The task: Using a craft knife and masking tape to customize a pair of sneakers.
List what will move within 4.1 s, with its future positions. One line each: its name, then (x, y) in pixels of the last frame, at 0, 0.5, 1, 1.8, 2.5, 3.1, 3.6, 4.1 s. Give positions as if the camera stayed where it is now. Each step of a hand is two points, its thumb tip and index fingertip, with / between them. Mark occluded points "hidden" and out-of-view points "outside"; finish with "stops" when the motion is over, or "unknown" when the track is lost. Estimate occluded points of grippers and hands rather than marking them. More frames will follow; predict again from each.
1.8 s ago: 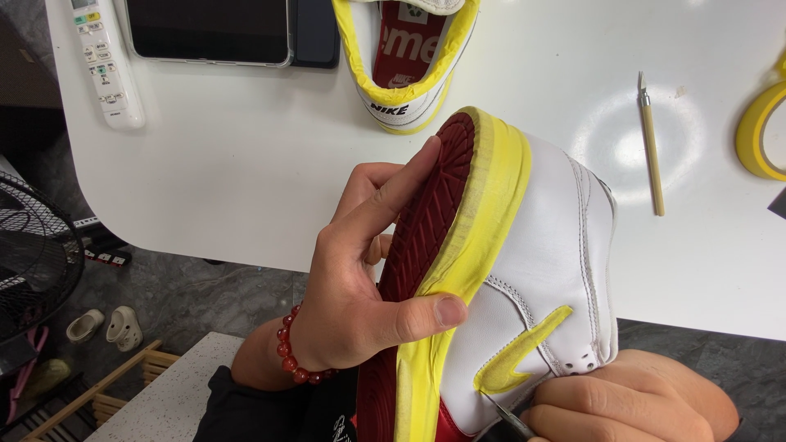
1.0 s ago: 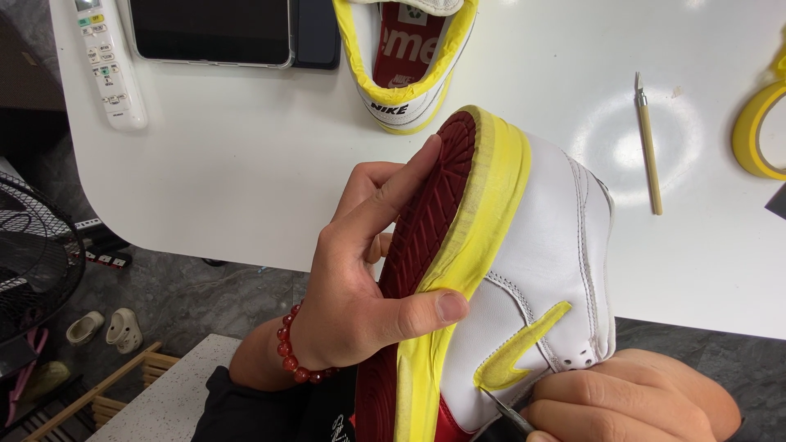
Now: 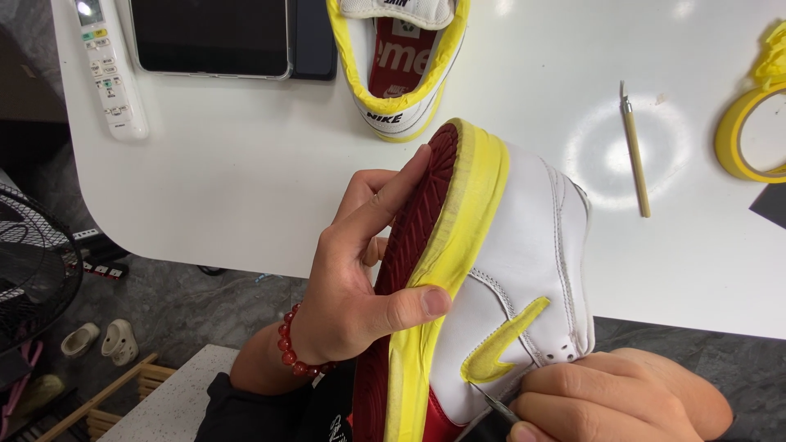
white sneaker with red toe: (476, 301) (475, 315) (473, 315) (472, 314) (460, 324) (436, 248) (397, 184) (389, 234)
gray and red utility knife: (501, 409) (499, 418) (499, 418) (496, 416) outside outside (704, 388) (655, 434)
left hand: (443, 298)/(423, 158) (441, 305)/(426, 167) (442, 301)/(426, 166) (437, 298)/(425, 161) (434, 303)/(421, 167) (394, 221)/(328, 84) (384, 244)/(206, 162) (395, 301)/(384, 234)
right hand: (504, 404)/(535, 409) (503, 415)/(532, 422) (491, 417)/(523, 428) (489, 416)/(518, 422) outside (587, 368)/(602, 357) (618, 311)/(640, 290) (565, 361)/(622, 356)

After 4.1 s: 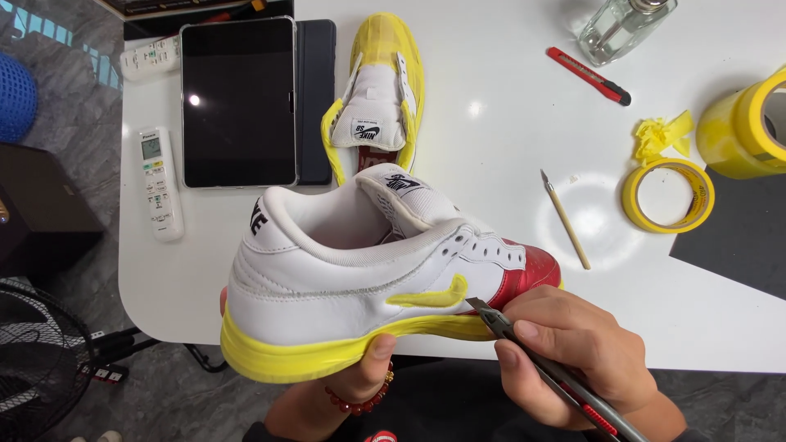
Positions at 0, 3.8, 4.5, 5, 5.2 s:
white sneaker with red toe: (381, 280) hidden (386, 272) (404, 272) (425, 273)
gray and red utility knife: (559, 378) (543, 350) (528, 359) (772, 285) (741, 206)
right hand: (502, 343)/(525, 324) (477, 335)/(521, 324) (463, 337)/(500, 337) (694, 225)/(725, 229) (692, 168)/(718, 160)

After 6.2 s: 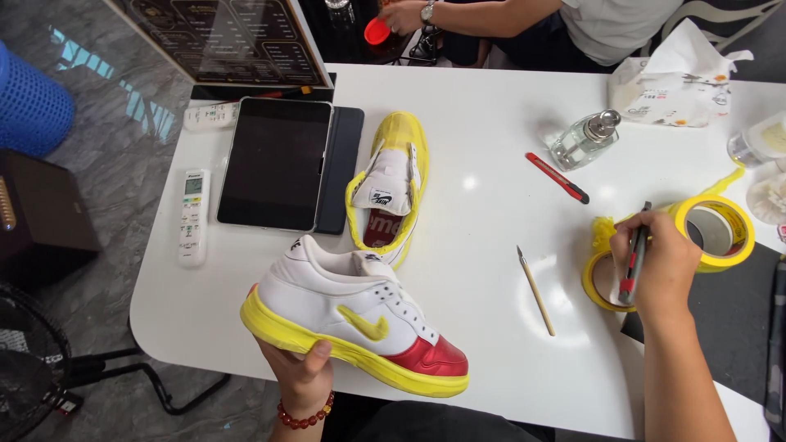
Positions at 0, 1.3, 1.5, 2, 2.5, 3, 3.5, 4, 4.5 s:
white sneaker with red toe: (350, 319) (370, 256) (405, 240) (464, 248) (467, 263) (486, 234) (480, 232) (494, 234) (485, 233)
gray and red utility knife: (635, 255) (567, 261) (576, 243) stops
left hand: (326, 339)/(271, 286) (355, 276)/(269, 224) (391, 256)/(320, 183) (469, 246)/(431, 166) (479, 250)/(435, 176) (471, 281)/(456, 255) (467, 299)/(465, 311) (448, 301)/(437, 220) (456, 285)/(448, 224)
right hand: (613, 233)/(625, 231) (580, 251)/(564, 231) (565, 240)/(557, 214) (501, 229)/(514, 175) (501, 249)/(515, 194) (507, 301)/(553, 235) (525, 317)/(568, 250) (536, 314)/(591, 255) (503, 322)/(540, 288)

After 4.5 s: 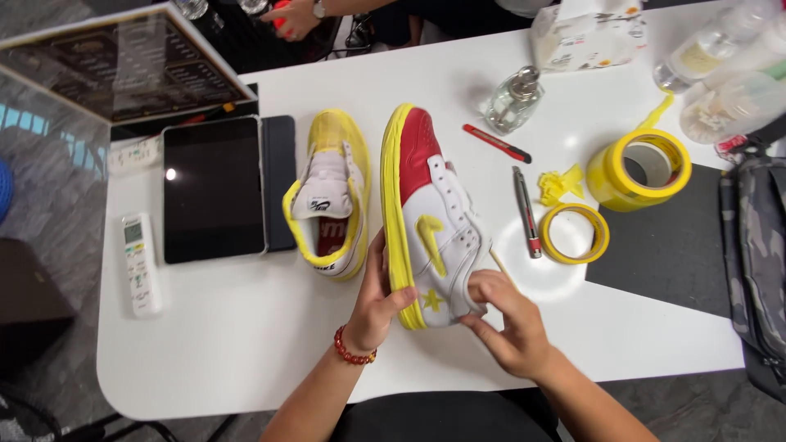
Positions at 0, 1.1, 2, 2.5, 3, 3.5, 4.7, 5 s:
white sneaker with red toe: (432, 227) (432, 303) (440, 317) stops
narrow yellow masking tape roll: (574, 233) (586, 222) (453, 265) (437, 258) (439, 256) (446, 253) (418, 304) (413, 315)
left hand: (411, 289)/(393, 225) (392, 332)/(390, 323) (410, 232)/(417, 227) (405, 234)/(409, 220) (393, 217)/(394, 215) (386, 207)/(398, 201) (451, 268)/(443, 273) (442, 269)/(446, 278)
right hand: (465, 318)/(487, 281) (586, 266)/(590, 247) (480, 310)/(469, 291) (467, 304)/(462, 291) (469, 300)/(464, 289) (478, 299)/(470, 288) (461, 247)/(461, 258) (460, 250)/(460, 259)

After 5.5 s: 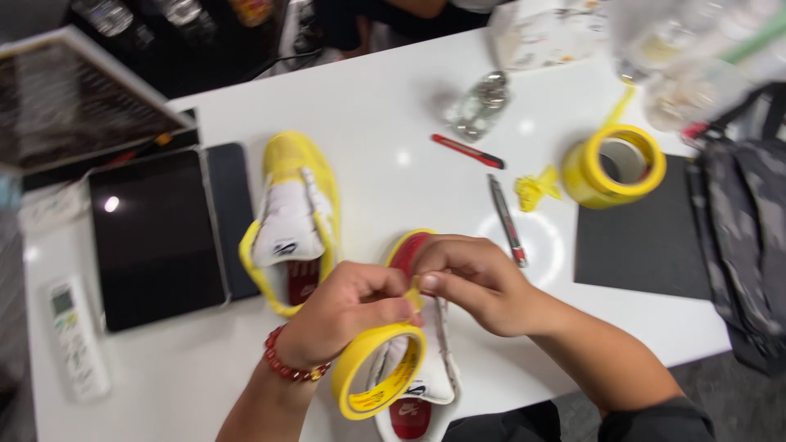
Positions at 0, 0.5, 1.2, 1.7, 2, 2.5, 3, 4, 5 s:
white sneaker with red toe: (420, 338) (420, 338) (420, 338) (420, 338) (418, 323) (441, 337) (427, 348) (427, 359) (427, 359)
narrow yellow masking tape roll: (379, 370) (360, 348) (320, 334) (304, 360) (288, 374) (331, 363) (344, 370) (431, 374) (454, 338)
left hand: (406, 316)/(405, 326) (363, 292)/(370, 306) (311, 292)/(321, 291) (277, 339)/(271, 336) (249, 356)/(248, 355) (301, 332)/(298, 330) (318, 325)/(320, 323) (396, 331)/(396, 323) (385, 336)/(380, 335)
right hand: (434, 274)/(432, 284) (554, 189)/(558, 185) (523, 216)/(530, 204) (419, 371)/(407, 309) (443, 358)/(417, 315) (471, 349)/(474, 330) (482, 365)/(470, 340) (411, 322)/(405, 323) (431, 317)/(405, 327)

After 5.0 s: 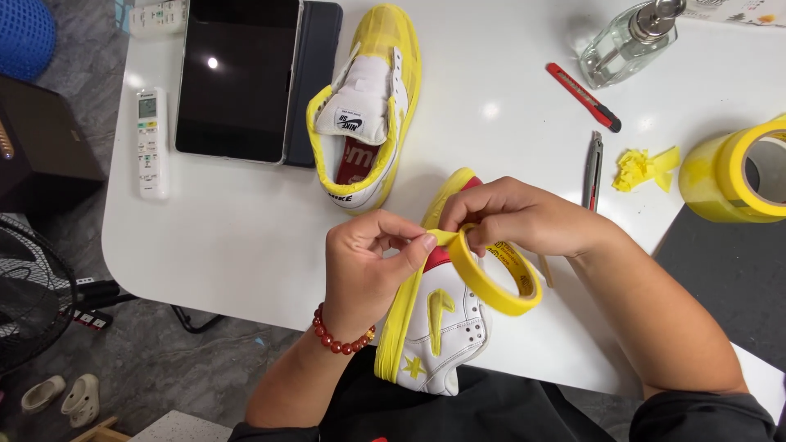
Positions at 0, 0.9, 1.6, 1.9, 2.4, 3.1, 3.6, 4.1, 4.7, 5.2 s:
white sneaker with red toe: (436, 301) (436, 301) (436, 301) (436, 301) (436, 301) (397, 295) (404, 257) stops
narrow yellow masking tape roll: (496, 270) (549, 247) (544, 268) (533, 272) (518, 283) (551, 315) (497, 329) (481, 314) (474, 310) (473, 308)
left hand: (430, 240)/(425, 237) (424, 268)/(402, 239) (472, 258)/(466, 252) (462, 276)/(456, 267) (462, 286)/(452, 267) (390, 286)/(430, 243) (432, 296)/(407, 253) (419, 270)/(411, 256) (419, 270)/(406, 248) (415, 268)/(409, 238)
right hand: (480, 243)/(450, 244) (521, 212)/(503, 222) (520, 256)/(513, 263) (509, 297)/(518, 291) (523, 279)/(511, 271) (495, 281)/(501, 287) (455, 292)/(470, 293) (449, 293)/(473, 294) (473, 306)/(492, 308) (466, 298)/(490, 304)

